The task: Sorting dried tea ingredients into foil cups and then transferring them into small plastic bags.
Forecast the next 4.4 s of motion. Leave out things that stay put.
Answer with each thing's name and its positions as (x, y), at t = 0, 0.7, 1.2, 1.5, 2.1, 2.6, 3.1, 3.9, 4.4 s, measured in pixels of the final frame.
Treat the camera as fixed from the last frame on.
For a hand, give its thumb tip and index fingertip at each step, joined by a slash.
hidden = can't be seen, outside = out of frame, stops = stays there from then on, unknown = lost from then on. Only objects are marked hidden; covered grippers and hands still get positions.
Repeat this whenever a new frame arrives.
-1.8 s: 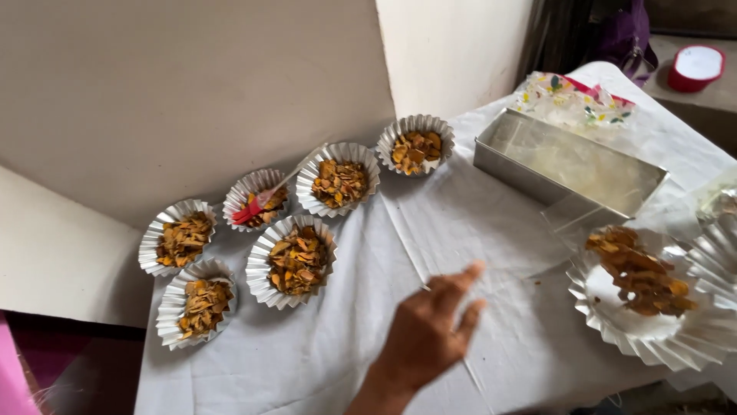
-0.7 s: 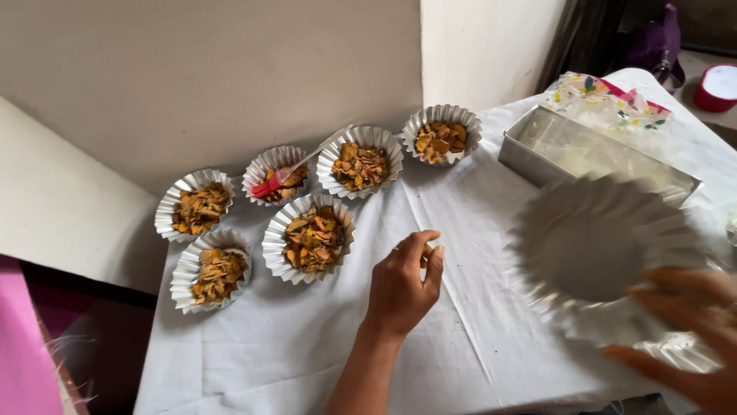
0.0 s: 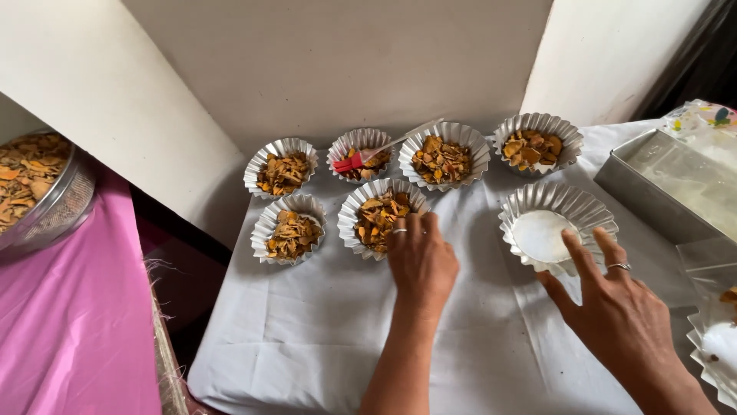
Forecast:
fluted foil cup: (556, 227) (577, 217) stops
fluted foil cup of dried slices: (381, 218) (448, 230) stops
red silicone brush with clear handle: (382, 148) (382, 148) (382, 148) (382, 148) (388, 141) (332, 170) (343, 181) (378, 203) (403, 221)
left hand: (439, 241)/(432, 221) (481, 258)/(488, 254) (489, 251)/(475, 248) (409, 195)/(407, 190) (383, 148)/(377, 142) (371, 159)/(368, 139) (388, 170)/(367, 178) (412, 201)/(397, 196) (445, 211)/(423, 214)
right hand: (541, 282)/(566, 233) (554, 266)/(562, 267) (498, 243)/(505, 226) (468, 250)/(470, 244) (467, 245)/(473, 244) (464, 245)/(471, 243) (446, 239)/(446, 231) (460, 233)/(455, 226) (475, 214)/(470, 211)

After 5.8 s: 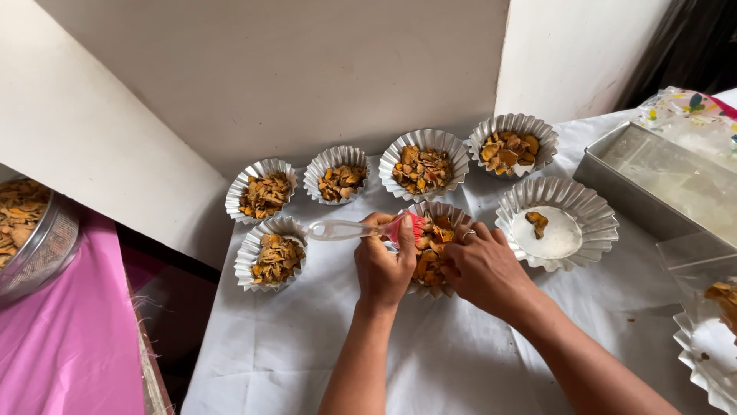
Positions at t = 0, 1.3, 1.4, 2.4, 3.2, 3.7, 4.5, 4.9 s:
red silicone brush with clear handle: (366, 229) (361, 224) (362, 222) (360, 219) (368, 219) (374, 228) (370, 214) (363, 216)
oval orange dried slice: hidden hidden hidden hidden hidden (447, 230) (507, 222) (537, 218)
right hand: (444, 272)/(453, 272) (439, 268)/(446, 260) (439, 268)/(447, 261) (450, 249)/(451, 237) (438, 248)/(439, 239) (442, 229)/(440, 226) (523, 203)/(521, 205) (446, 263)/(456, 263)

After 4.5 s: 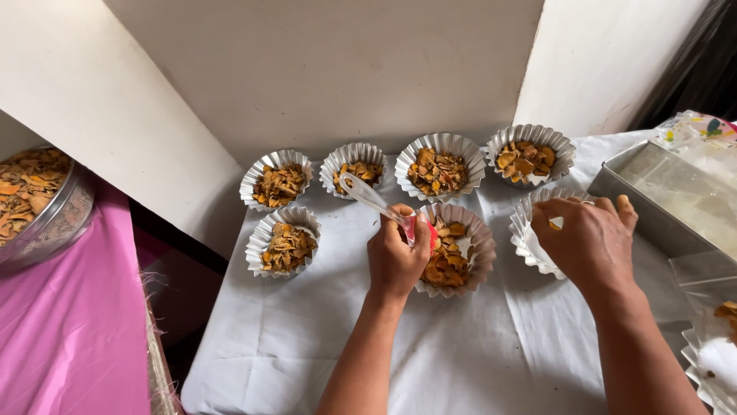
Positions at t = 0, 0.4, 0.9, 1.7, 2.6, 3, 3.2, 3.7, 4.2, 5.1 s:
red silicone brush with clear handle: (387, 210) (380, 210) (392, 218) (381, 216) (365, 218) (366, 216) (368, 216) (376, 221) (362, 219) (400, 227)
oval orange dried slice: (520, 227) (550, 226) stops
orange dried slice: hidden hidden hidden hidden hidden hidden hidden (457, 220) (539, 242) hidden
left hand: (420, 219)/(409, 215) (416, 215)/(404, 211) (430, 220)/(417, 219) (421, 216)/(409, 218) (402, 213)/(393, 216) (403, 209)/(393, 210) (405, 211)/(396, 212) (414, 216)/(404, 215) (402, 210)/(389, 204) (438, 223)/(427, 220)
right hand: (538, 210)/(535, 213) (456, 265)/(466, 266) (470, 220)/(464, 217) (432, 269)/(439, 269) (498, 229)/(499, 224) (438, 266)/(456, 269) (448, 263)/(456, 266) (457, 225)/(458, 225) (458, 261)/(449, 248) (468, 213)/(469, 213)

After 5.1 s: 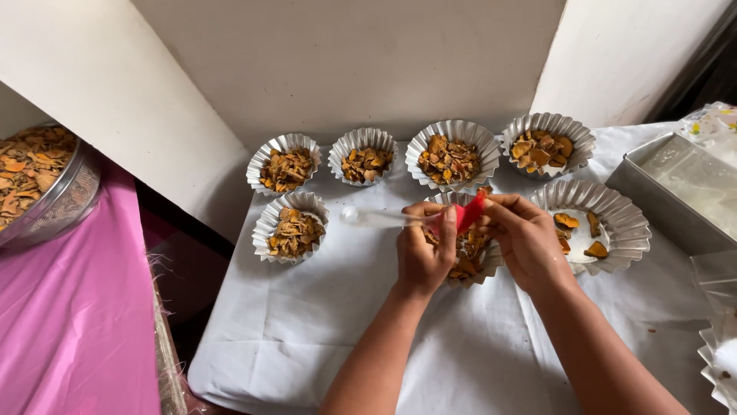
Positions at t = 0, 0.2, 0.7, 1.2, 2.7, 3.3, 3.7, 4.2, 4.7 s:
red silicone brush with clear handle: (412, 217) (396, 211) (372, 205) (380, 201) (380, 204) (375, 203) (371, 204) (373, 203) (380, 212)
left hand: (452, 213)/(441, 210) (438, 209)/(425, 206) (415, 197)/(400, 189) (421, 199)/(405, 189) (423, 202)/(410, 197) (417, 199)/(404, 195) (416, 201)/(402, 197) (416, 197)/(402, 195) (420, 196)/(407, 202)
right hand: (483, 204)/(484, 204) (503, 199)/(505, 195) (477, 228)/(480, 213) (455, 247)/(460, 242) (466, 240)/(471, 229) (469, 229)/(465, 221) (521, 206)/(524, 193) (464, 231)/(468, 228) (530, 223)/(523, 215)

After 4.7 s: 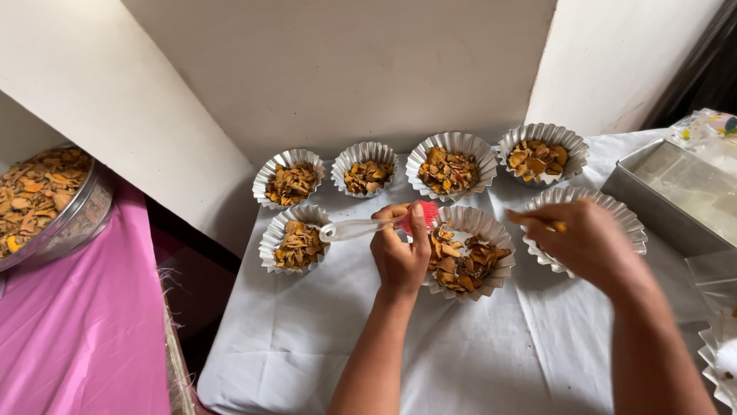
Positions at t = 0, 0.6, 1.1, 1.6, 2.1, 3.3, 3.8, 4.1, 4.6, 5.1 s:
red silicone brush with clear handle: (379, 224) (386, 220) (418, 223) (387, 218) (399, 245) (381, 227) (410, 215) (406, 218) (385, 229) (404, 224)
left hand: (418, 208)/(406, 214) (421, 208)/(410, 209) (445, 217)/(435, 222) (426, 212)/(417, 209) (445, 229)/(435, 227) (419, 214)/(409, 205) (434, 220)/(436, 222) (436, 219)/(432, 216) (425, 218)/(414, 211) (443, 220)/(434, 219)
right hand: (525, 231)/(519, 223) (449, 257)/(455, 259) (481, 224)/(476, 215) (460, 264)/(452, 245) (472, 222)/(462, 222) (457, 244)/(456, 237) (526, 215)/(522, 212) (503, 223)/(504, 211) (477, 235)/(478, 234) (515, 217)/(523, 215)

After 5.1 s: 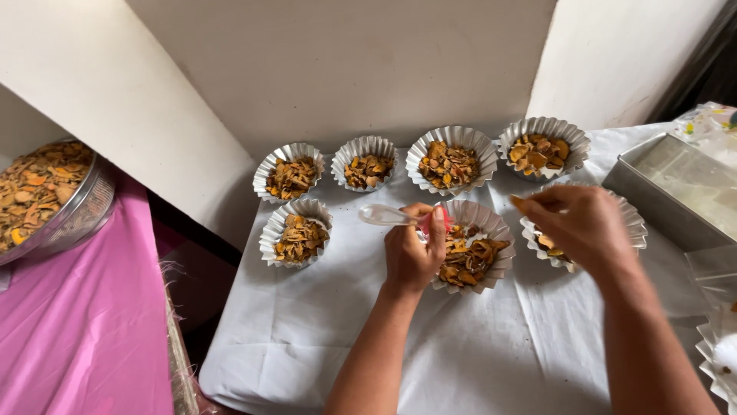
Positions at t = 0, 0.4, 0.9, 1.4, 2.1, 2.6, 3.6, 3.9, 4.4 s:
red silicone brush with clear handle: (405, 218) (393, 214) (398, 215) (398, 212) (393, 211) (391, 211) (398, 206) (397, 207) (430, 219)
left hand: (444, 214)/(436, 213) (430, 209)/(420, 204) (434, 208)/(423, 204) (437, 209)/(423, 206) (431, 206)/(420, 204) (431, 210)/(419, 208) (432, 205)/(421, 204) (433, 206)/(420, 205) (456, 216)/(449, 219)
right hand: (517, 212)/(525, 210) (493, 249)/(498, 239) (479, 249)/(481, 247) (489, 209)/(482, 212) (470, 268)/(480, 269) (475, 222)/(474, 226) (502, 246)/(502, 248) (492, 240)/(499, 247) (482, 223)/(478, 221)

